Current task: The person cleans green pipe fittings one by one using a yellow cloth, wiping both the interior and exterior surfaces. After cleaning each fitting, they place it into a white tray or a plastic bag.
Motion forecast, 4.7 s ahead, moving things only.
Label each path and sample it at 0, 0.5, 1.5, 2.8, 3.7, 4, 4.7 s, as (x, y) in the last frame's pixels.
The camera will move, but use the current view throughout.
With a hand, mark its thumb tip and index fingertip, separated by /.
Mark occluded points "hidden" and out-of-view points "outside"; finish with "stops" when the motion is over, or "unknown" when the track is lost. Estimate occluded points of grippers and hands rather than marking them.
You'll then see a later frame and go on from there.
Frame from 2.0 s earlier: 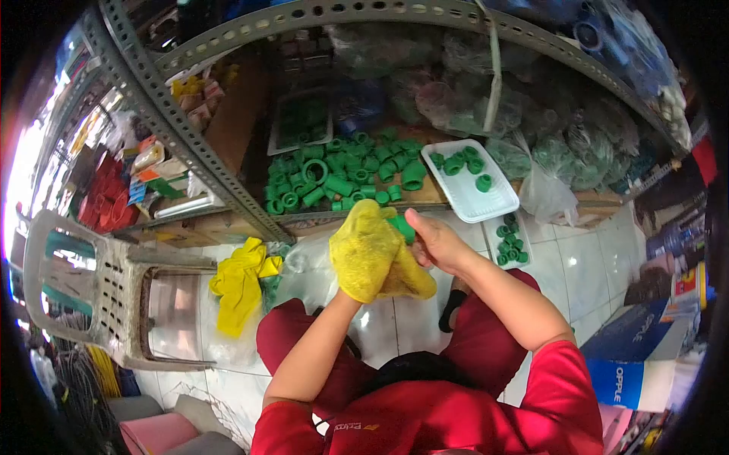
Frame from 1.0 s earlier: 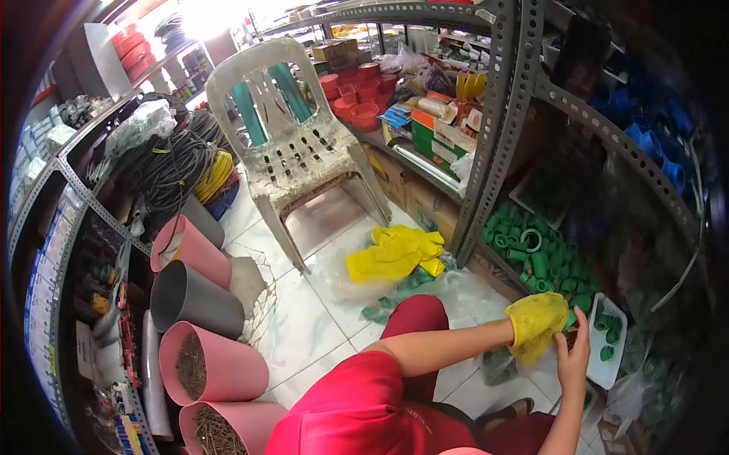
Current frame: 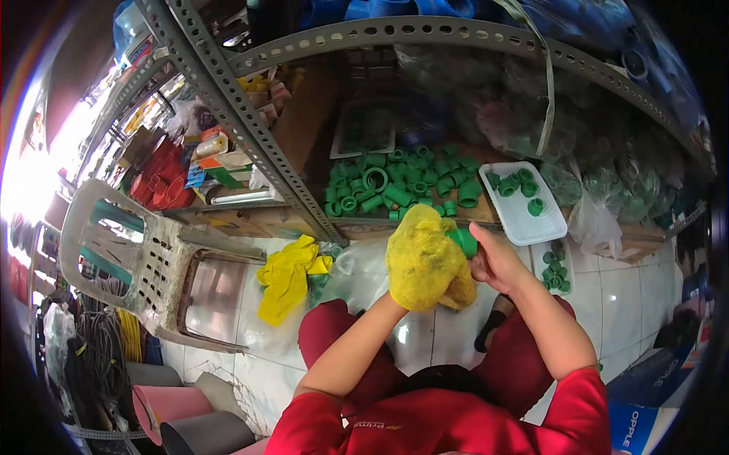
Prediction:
yellow cleaning cloth: (426, 260) (430, 266) (421, 264) (430, 269) (438, 270) (420, 265) (432, 257)
green pipe reducer fitting: (462, 241) (461, 237) (468, 240) (448, 234) (459, 245) (456, 231) (478, 236)
left hand: (450, 266)/(449, 240) (451, 268)/(448, 244) (424, 241)/(444, 235) (444, 246)/(455, 248) (465, 268)/(465, 244) (444, 249)/(439, 235) (427, 235)/(443, 219)
right hand: (473, 231)/(462, 241) (467, 242)/(464, 237) (482, 226)/(451, 240) (459, 235)/(460, 244) (465, 232)/(454, 254) (462, 245)/(464, 226) (484, 221)/(462, 235)

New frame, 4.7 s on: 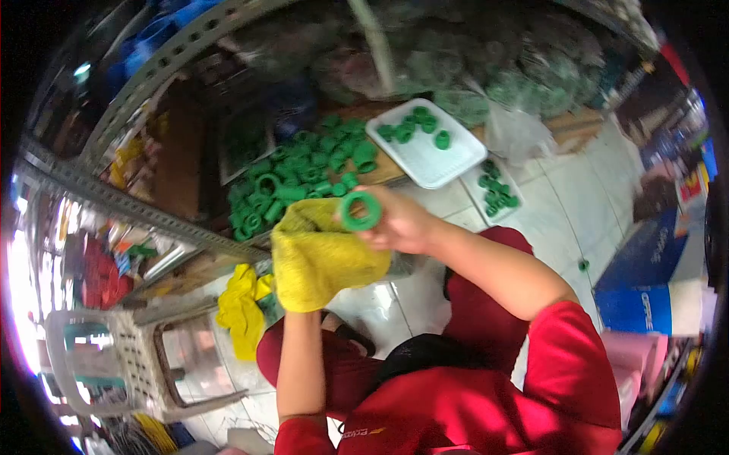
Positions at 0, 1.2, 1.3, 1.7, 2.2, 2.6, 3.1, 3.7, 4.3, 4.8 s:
yellow cleaning cloth: (319, 255) (345, 285) (347, 285) (308, 257) (349, 293) (333, 268) (324, 255) (344, 272) (322, 249) (331, 259)
green pipe reducer fitting: (360, 212) (339, 248) (344, 241) (346, 240) (345, 254) (344, 238) (344, 217) (343, 226) (350, 224) (351, 225)
left hand: (299, 238)/(318, 209) (340, 247)/(350, 235) (349, 250)/(354, 235) (340, 248)/(327, 224) (349, 265)/(350, 244) (358, 258)/(354, 237) (358, 246)/(349, 230) (340, 249)/(343, 225) (355, 244)/(348, 230) (359, 251)/(359, 243)
right hand: (359, 192)/(342, 218) (355, 249)/(330, 236) (353, 247)/(333, 230) (345, 235)/(352, 239) (358, 262)/(338, 244) (354, 250)/(340, 228) (350, 219)/(343, 207) (354, 234)/(344, 212) (350, 207)/(355, 235) (354, 214)/(360, 224)

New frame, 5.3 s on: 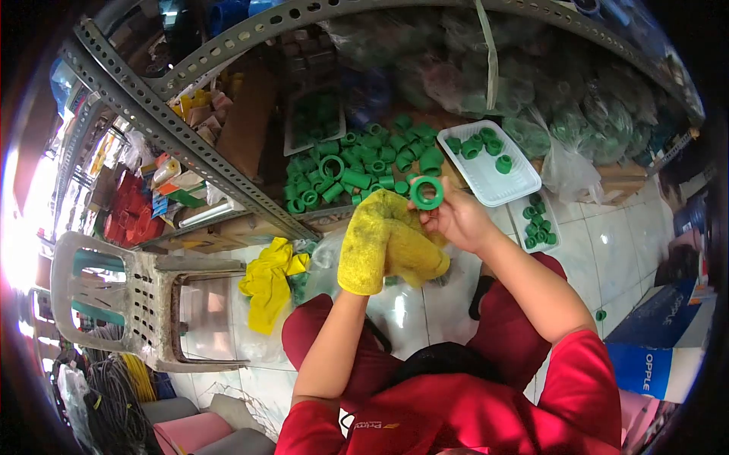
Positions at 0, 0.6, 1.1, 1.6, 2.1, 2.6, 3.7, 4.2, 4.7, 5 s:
yellow cleaning cloth: (384, 242) (388, 247) (387, 258) (376, 242) (388, 250) (412, 277) (411, 269) (417, 267) (414, 265) (417, 259)
green pipe reducer fitting: (426, 192) (409, 205) (397, 223) (407, 206) (393, 223) (305, 213) (542, 152) (559, 245) (555, 232) (555, 232)
small green pipe fitting: hidden hidden hidden hidden hidden hidden (523, 140) (560, 234) (546, 230) (546, 230)
left hand: (393, 227)/(395, 209) (409, 232)/(402, 207) (405, 233)/(407, 211) (409, 234)/(397, 209) (400, 231)/(398, 218) (433, 258)/(441, 244) (433, 264)/(428, 263) (427, 248)/(430, 249) (406, 239)/(419, 239) (427, 236)/(435, 234)
right hand: (444, 179)/(415, 185) (428, 203)/(414, 179) (411, 241)/(395, 204) (417, 224)/(414, 189) (402, 230)/(394, 210) (313, 218)/(303, 201) (549, 146)/(532, 141) (565, 238)/(557, 240) (554, 227)/(550, 232) (524, 287)/(524, 288)

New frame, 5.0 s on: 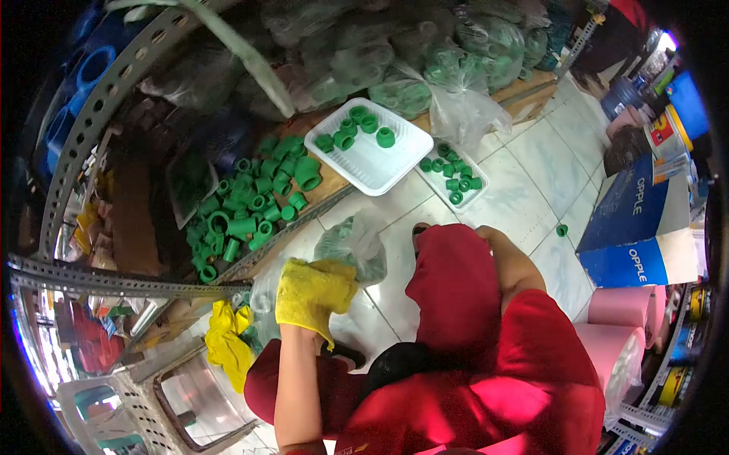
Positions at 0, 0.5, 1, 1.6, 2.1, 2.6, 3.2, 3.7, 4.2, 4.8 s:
yellow cleaning cloth: (313, 295) (225, 316) (216, 319) (207, 334) (222, 324) (238, 315) (246, 309) (237, 311) (197, 327) (271, 330)
dusty green pipe fitting: hidden hidden hidden hidden hidden hidden hidden (343, 278) (286, 235) (264, 273)
left hand: (312, 269)/(322, 260) (200, 331)/(202, 301) (217, 296)/(202, 287) (212, 309)/(205, 302) (236, 305)/(234, 294) (257, 304)/(255, 296) (265, 296)/(262, 289) (255, 299)/(251, 294) (176, 336)/(178, 311) (259, 297)/(263, 266)
right hand: (466, 242)/(467, 242) (410, 223)/(414, 220) (345, 278)/(346, 276) (358, 280)/(353, 272) (353, 277)/(352, 272) (357, 278)/(360, 277) (362, 279)/(361, 272) (347, 284)/(343, 268) (296, 249)/(287, 226) (280, 289)/(269, 251)

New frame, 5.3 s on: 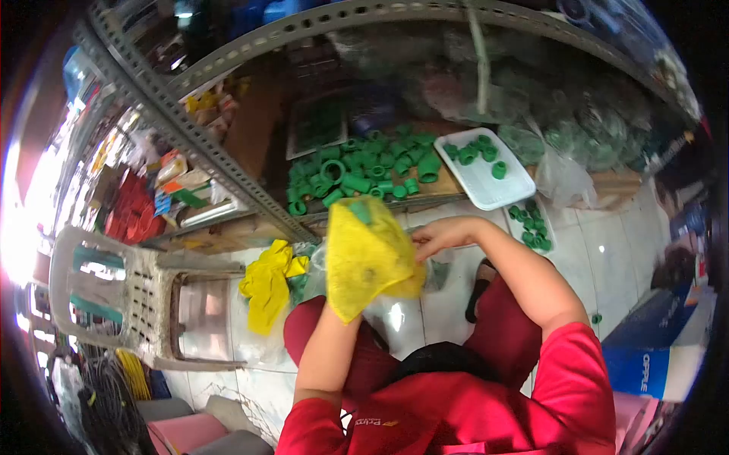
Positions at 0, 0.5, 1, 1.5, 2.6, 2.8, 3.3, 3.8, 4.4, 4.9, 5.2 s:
yellow cleaning cloth: (364, 258) (357, 254) (369, 231) (381, 233) (392, 256) (393, 255) (393, 257) (389, 264) (390, 253) (379, 247) (365, 257)
right hand: (415, 258)/(407, 255) (403, 218)/(397, 218) (426, 196)/(406, 188) (429, 187)/(409, 176) (391, 205)/(396, 193) (391, 223)/(394, 204) (397, 207)/(403, 201) (393, 246)/(383, 215) (390, 219)/(396, 200) (400, 200)/(403, 200) (388, 234)/(393, 212)

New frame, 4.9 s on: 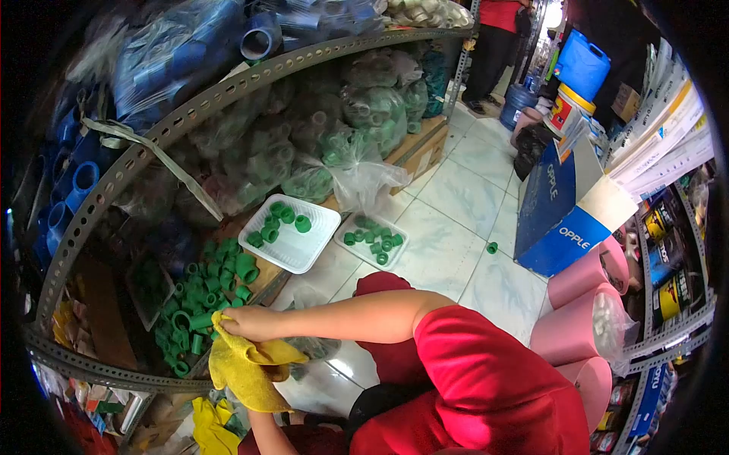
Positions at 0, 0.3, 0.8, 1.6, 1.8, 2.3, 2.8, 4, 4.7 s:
yellow cleaning cloth: (246, 365) (242, 381) (251, 368) (244, 352) (246, 355) (241, 379) (239, 371) (229, 373) (239, 364)
dusty green pipe fitting: hidden hidden hidden (214, 344) (221, 340) (219, 355) hidden (197, 357) (206, 341)
left hand: (243, 359)/(239, 348) (242, 360)/(234, 348) (257, 353)/(245, 342) (207, 352)/(217, 328) (224, 354)/(221, 337) (212, 359)/(223, 340) (256, 349)/(238, 337) (210, 354)/(201, 340) (257, 351)/(229, 336)
right hand: (221, 327)/(229, 322) (230, 362)/(222, 342) (224, 340)/(228, 326) (223, 286)/(208, 300) (214, 331)/(207, 320) (234, 359)/(213, 340) (214, 349)/(210, 333) (273, 268)/(275, 262) (456, 266)/(458, 269)

